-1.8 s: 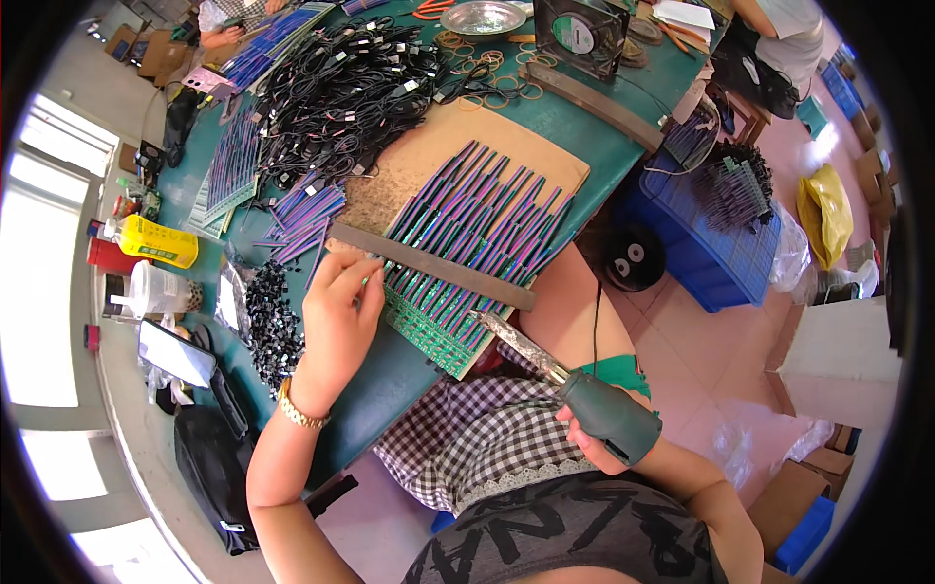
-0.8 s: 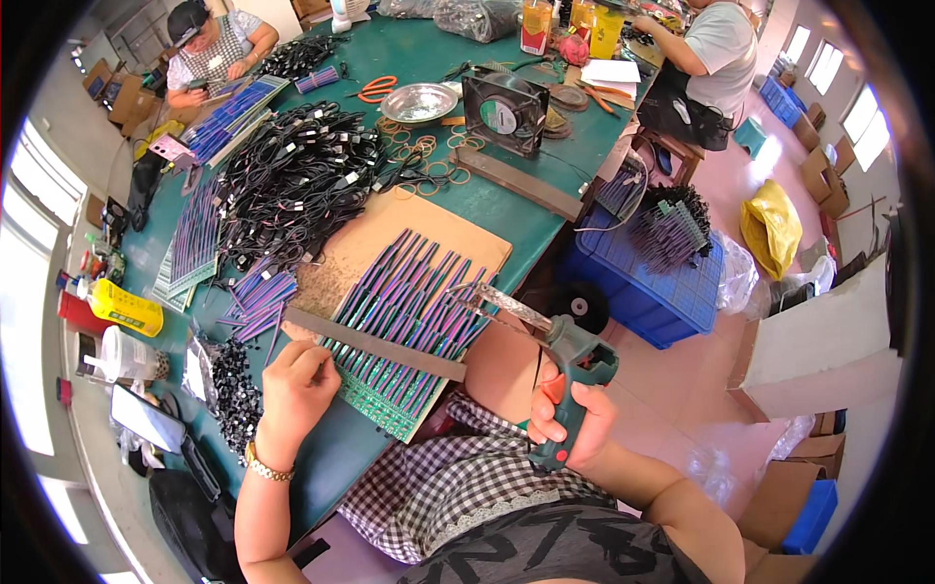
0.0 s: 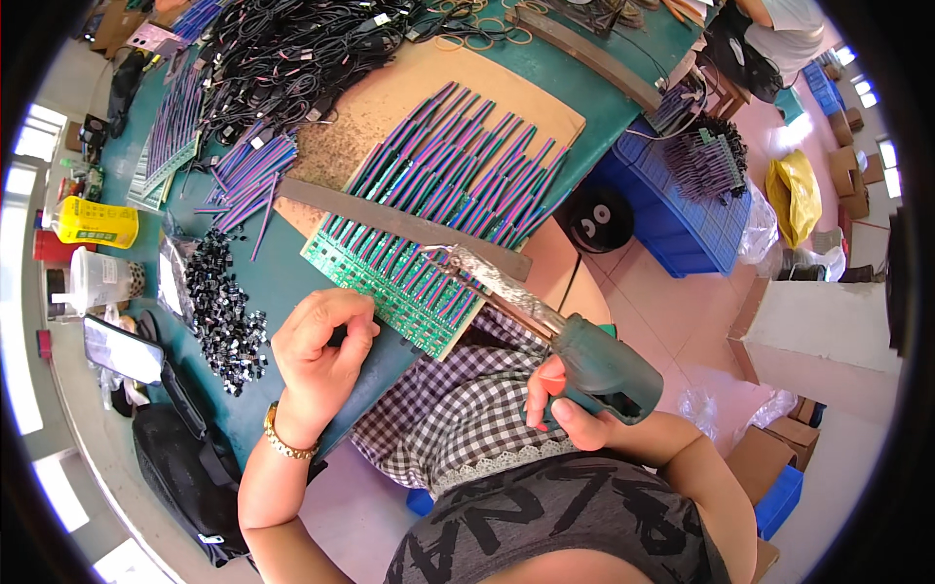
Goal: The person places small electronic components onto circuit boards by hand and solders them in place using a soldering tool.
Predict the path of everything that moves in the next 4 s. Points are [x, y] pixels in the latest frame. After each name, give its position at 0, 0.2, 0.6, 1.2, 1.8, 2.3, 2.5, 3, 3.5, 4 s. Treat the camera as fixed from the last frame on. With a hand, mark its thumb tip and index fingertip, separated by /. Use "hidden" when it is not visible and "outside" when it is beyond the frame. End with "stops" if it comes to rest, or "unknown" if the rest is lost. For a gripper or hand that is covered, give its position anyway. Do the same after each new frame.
dark green soldering gun: [587, 355] [581, 346] [575, 334] [628, 298] [588, 396] [560, 422] [556, 419] [559, 419] [582, 402] [597, 385]
small black connector: hidden [373, 306] [386, 317] [393, 324] [401, 330] [402, 335] [401, 334] [402, 331] [401, 334] hidden
left hand: [366, 313]/[366, 305] [368, 316]/[369, 298] [372, 325]/[377, 313] [369, 307]/[366, 304] [389, 345]/[395, 338] [388, 351]/[394, 341] [389, 352]/[395, 339] [389, 353]/[396, 338] [388, 348]/[394, 336] [297, 309]/[295, 300]
right hand: [556, 411]/[545, 373] [548, 403]/[535, 369] [551, 397]/[532, 361] [591, 372]/[581, 330] [551, 433]/[542, 406] [538, 440]/[536, 416] [541, 441]/[533, 417] [542, 441]/[543, 407] [555, 428]/[544, 405] [563, 418]/[554, 403]

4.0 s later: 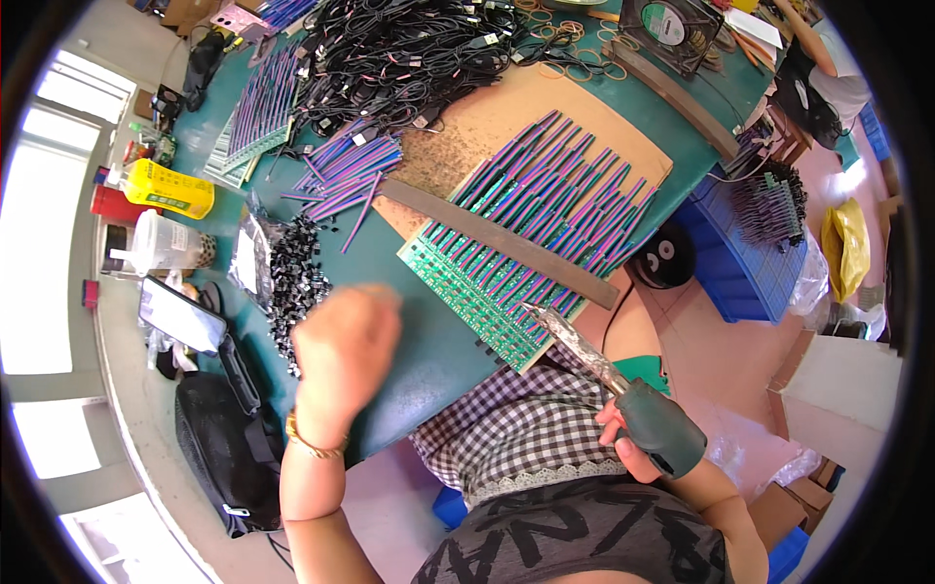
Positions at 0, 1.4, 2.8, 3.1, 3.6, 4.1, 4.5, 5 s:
dark green soldering gun: [647, 415] [616, 415] [597, 432] stops
left hand: [378, 309]/[377, 301] [454, 349]/[465, 336] stops
right hand: [611, 443]/[606, 427] [588, 445]/[585, 427] [578, 448]/[577, 441] [580, 444]/[576, 447] [581, 445]/[575, 428] [577, 456]/[582, 436] [580, 455]/[585, 442] [579, 454]/[578, 436]

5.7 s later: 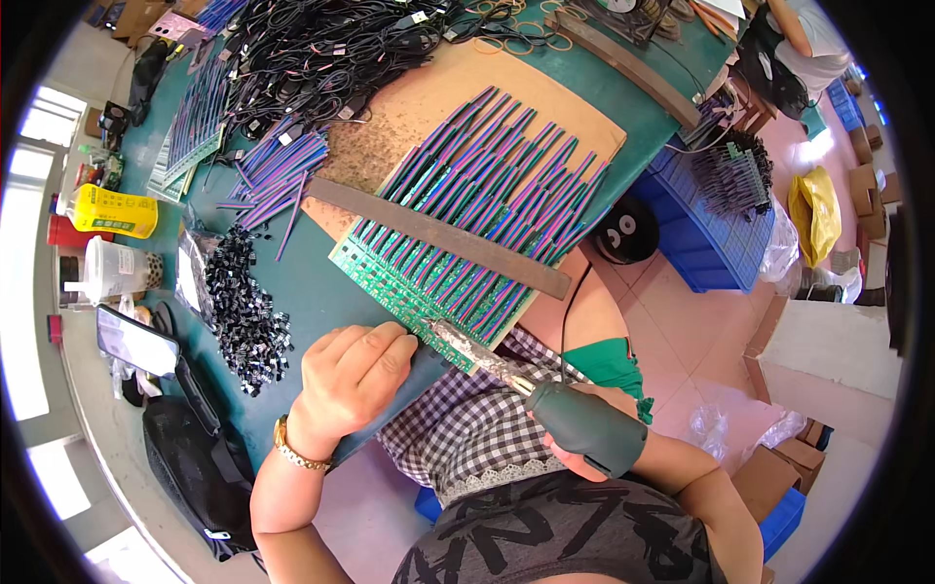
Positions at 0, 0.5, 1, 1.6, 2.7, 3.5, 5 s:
dark green soldering gun: [568, 416] [585, 405] [587, 401] [581, 397] [571, 396] [554, 402] [550, 422]
left hand: [402, 349]/[410, 337] [264, 285]/[265, 274] [251, 266]/[248, 258] [269, 279]/[264, 257] [389, 339]/[394, 323] [394, 338]/[398, 332] [395, 340]/[398, 329]
right hand: [553, 447]/[540, 425] [555, 442]/[552, 416] [564, 430]/[548, 409] [560, 429]/[548, 403] [554, 424]/[543, 417] [540, 440]/[532, 415] [537, 449]/[533, 416]

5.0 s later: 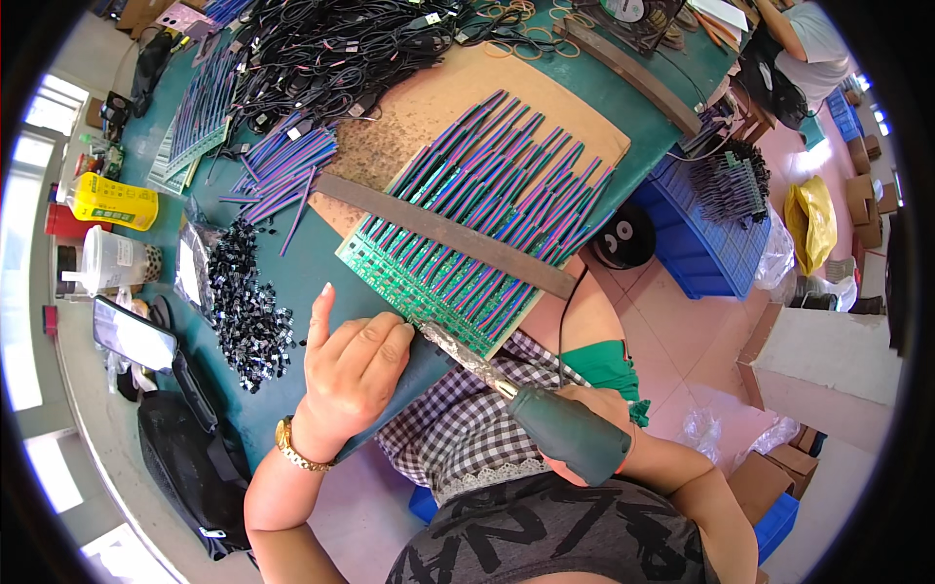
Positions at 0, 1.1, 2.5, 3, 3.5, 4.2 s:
dark green soldering gun: [551, 420] [795, 107] [602, 410] [602, 410] [604, 411] [622, 398]
right hand: [538, 447]/[535, 414] [734, 113]/[715, 66] [572, 434]/[565, 414] [576, 434]/[573, 409] [572, 441]/[571, 411] [593, 416]/[581, 395]

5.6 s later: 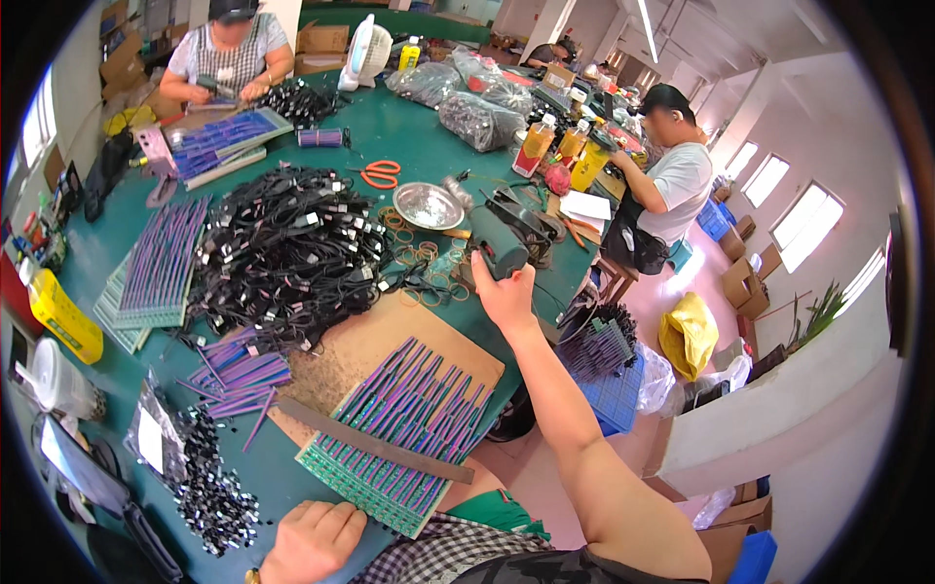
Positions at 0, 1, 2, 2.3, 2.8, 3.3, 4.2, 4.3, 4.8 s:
dark green soldering gun: [494, 238] [521, 547] [516, 535] [503, 534] [490, 551] [503, 540] [501, 528] stops
left hand: [351, 531]/[362, 511] [351, 521]/[354, 509] [349, 519]/[353, 510] [350, 522]/[352, 509] [349, 520]/[351, 509] [350, 518]/[355, 509] [264, 526]/[266, 512] [256, 527]/[259, 513] [262, 523]/[264, 517]
right hand: [471, 251]/[476, 248] [504, 568]/[487, 548] [499, 564]/[486, 546] [491, 572]/[473, 547] [485, 578]/[470, 556] [489, 564]/[477, 549] [485, 560]/[469, 547] [486, 559]/[472, 547] [483, 560]/[477, 550]

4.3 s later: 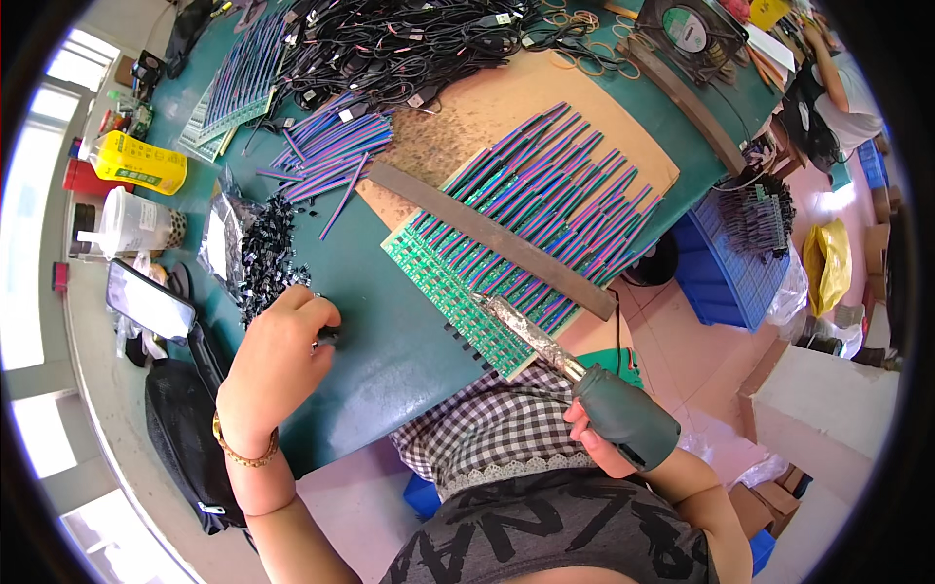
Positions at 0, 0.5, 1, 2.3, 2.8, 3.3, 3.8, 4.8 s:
dark green soldering gun: [609, 403] [605, 404] [648, 394] [681, 370] [628, 361] [596, 396] [593, 400] [581, 422]
left hand: [321, 344]/[326, 326] [329, 339]/[332, 331] [327, 322]/[333, 311] [419, 305]/[429, 295] [423, 318]/[427, 305] [424, 330]/[434, 321] [423, 333]/[435, 324] [423, 340]/[433, 321]
right hand: [578, 435]/[570, 415] [574, 435]/[573, 421] [613, 438]/[611, 412] [649, 411]/[642, 381] [599, 412]/[590, 382] [563, 427]/[559, 409] [558, 428]/[556, 415] [561, 430]/[550, 417]

